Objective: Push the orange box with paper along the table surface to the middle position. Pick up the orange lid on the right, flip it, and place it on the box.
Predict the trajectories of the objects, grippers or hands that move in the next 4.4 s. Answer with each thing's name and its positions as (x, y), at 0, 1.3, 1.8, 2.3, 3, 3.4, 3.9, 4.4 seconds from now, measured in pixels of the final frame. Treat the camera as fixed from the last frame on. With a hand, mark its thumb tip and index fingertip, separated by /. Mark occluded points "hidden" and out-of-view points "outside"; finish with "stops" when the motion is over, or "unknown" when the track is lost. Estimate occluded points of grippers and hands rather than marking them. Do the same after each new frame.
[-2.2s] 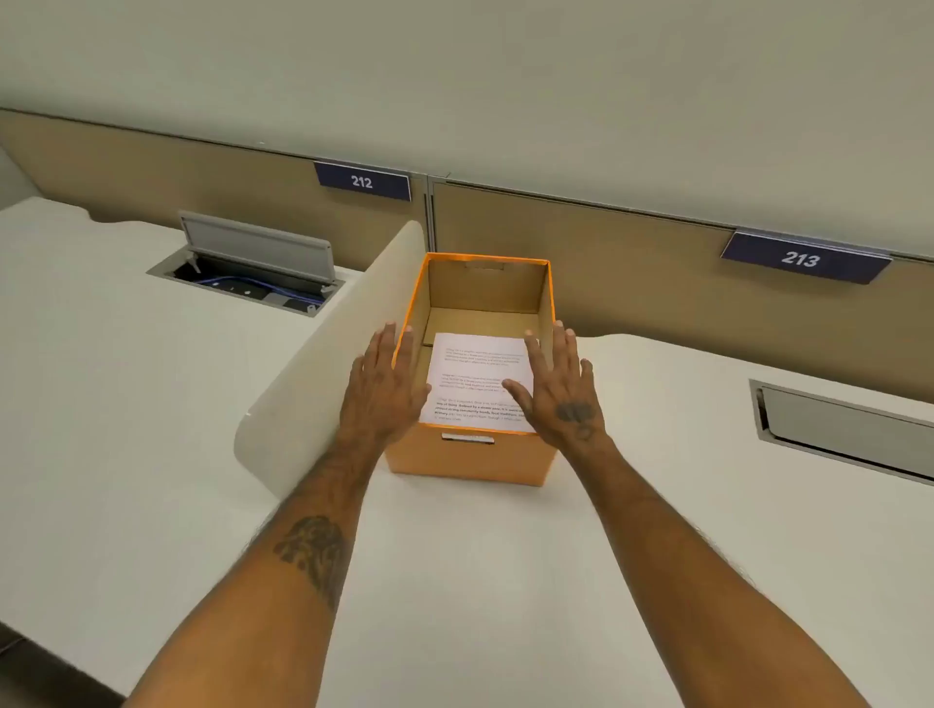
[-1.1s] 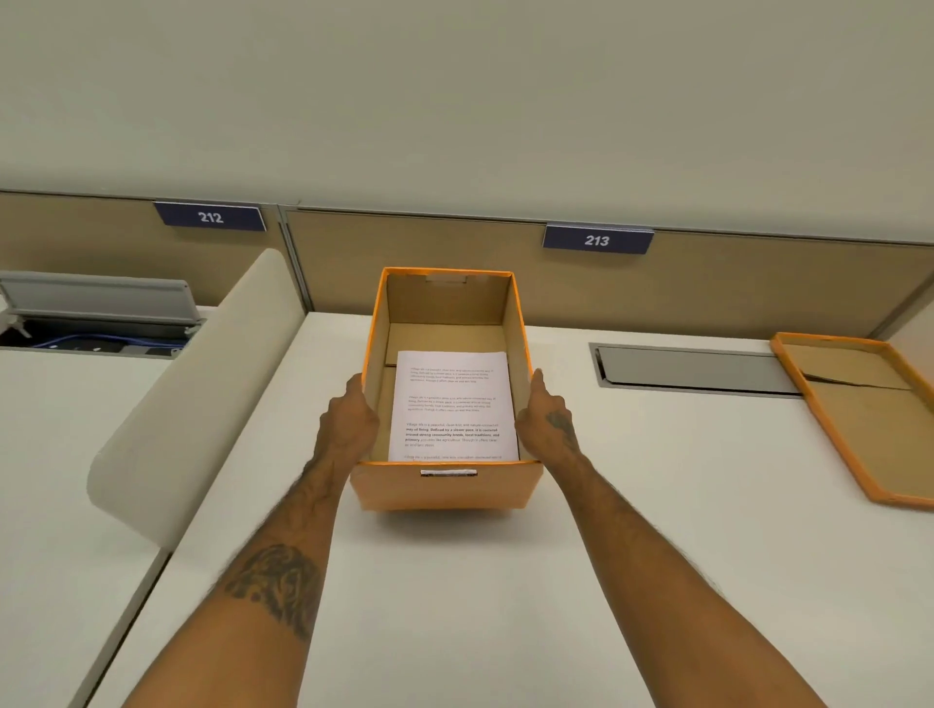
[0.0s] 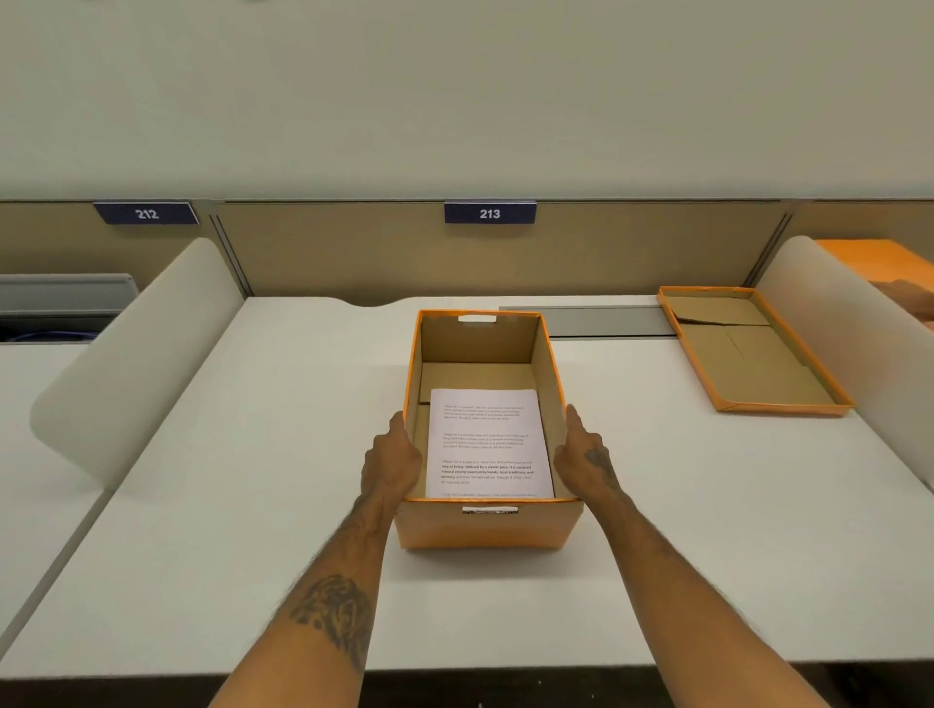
orange cardboard box with paper: (485, 429) (463, 432) stops
orange box lid: (749, 350) (749, 350) (749, 350) (749, 350) (733, 353) (723, 336) (634, 289) (529, 229)
left hand: (402, 446)/(398, 418) (542, 387)/(528, 335) (674, 359)/(654, 318) (717, 357)/(692, 327) (701, 380)/(689, 348) (670, 348)/(674, 316) (552, 324)/(563, 307) (571, 118)/(545, 162)
right hand: (562, 447)/(575, 408) (627, 405)/(663, 372) (752, 380)/(768, 363) (795, 372)/(813, 365) (790, 371)/(812, 369) (798, 356)/(803, 361) (723, 268)/(706, 278) (542, 202)/(562, 216)

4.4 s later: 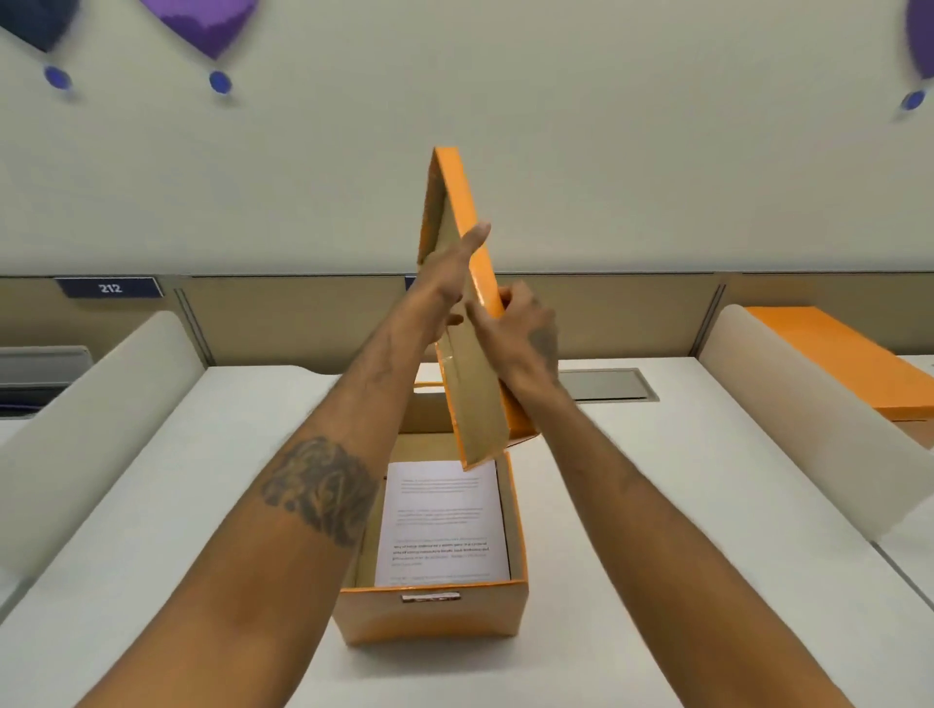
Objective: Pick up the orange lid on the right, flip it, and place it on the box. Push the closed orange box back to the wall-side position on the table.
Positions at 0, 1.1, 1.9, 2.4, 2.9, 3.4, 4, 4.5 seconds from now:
orange cardboard box with paper: (435, 523) (435, 523) (435, 523) (435, 523) (435, 523) (445, 625) (372, 572) (247, 525)
orange box lid: (467, 309) (446, 413) (434, 474) (436, 480) (436, 481) (434, 480) (356, 437) (235, 398)
left hand: (489, 220)/(476, 252) (372, 371)/(376, 370) (367, 439)/(366, 435) (368, 447)/(370, 443) (370, 448)/(364, 442) (387, 481)/(346, 458) (315, 455)/(266, 429) (182, 408)/(148, 383)
right hand: (468, 291)/(490, 301) (510, 390)/(513, 392) (500, 444)/(501, 444) (502, 452)/(511, 454) (502, 455)/(510, 457) (504, 461)/(512, 465) (413, 430)/(418, 417) (283, 398)/(303, 383)

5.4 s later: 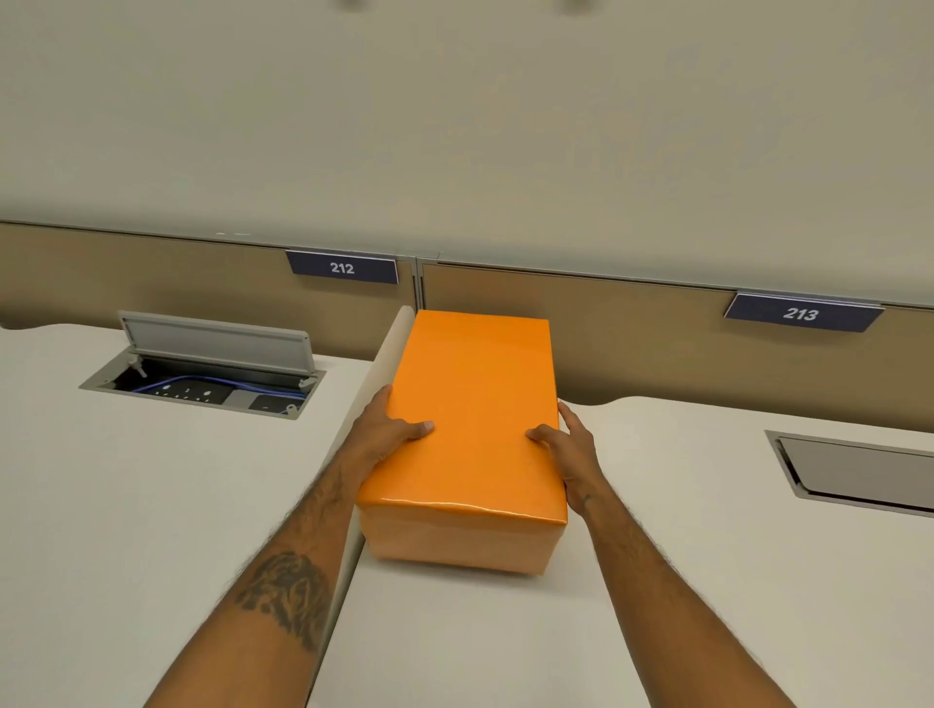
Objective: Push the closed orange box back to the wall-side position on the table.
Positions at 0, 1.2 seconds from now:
left hand: (434, 420)/(388, 387) (497, 448)/(466, 404)
right hand: (532, 426)/(555, 404) (548, 439)/(583, 420)

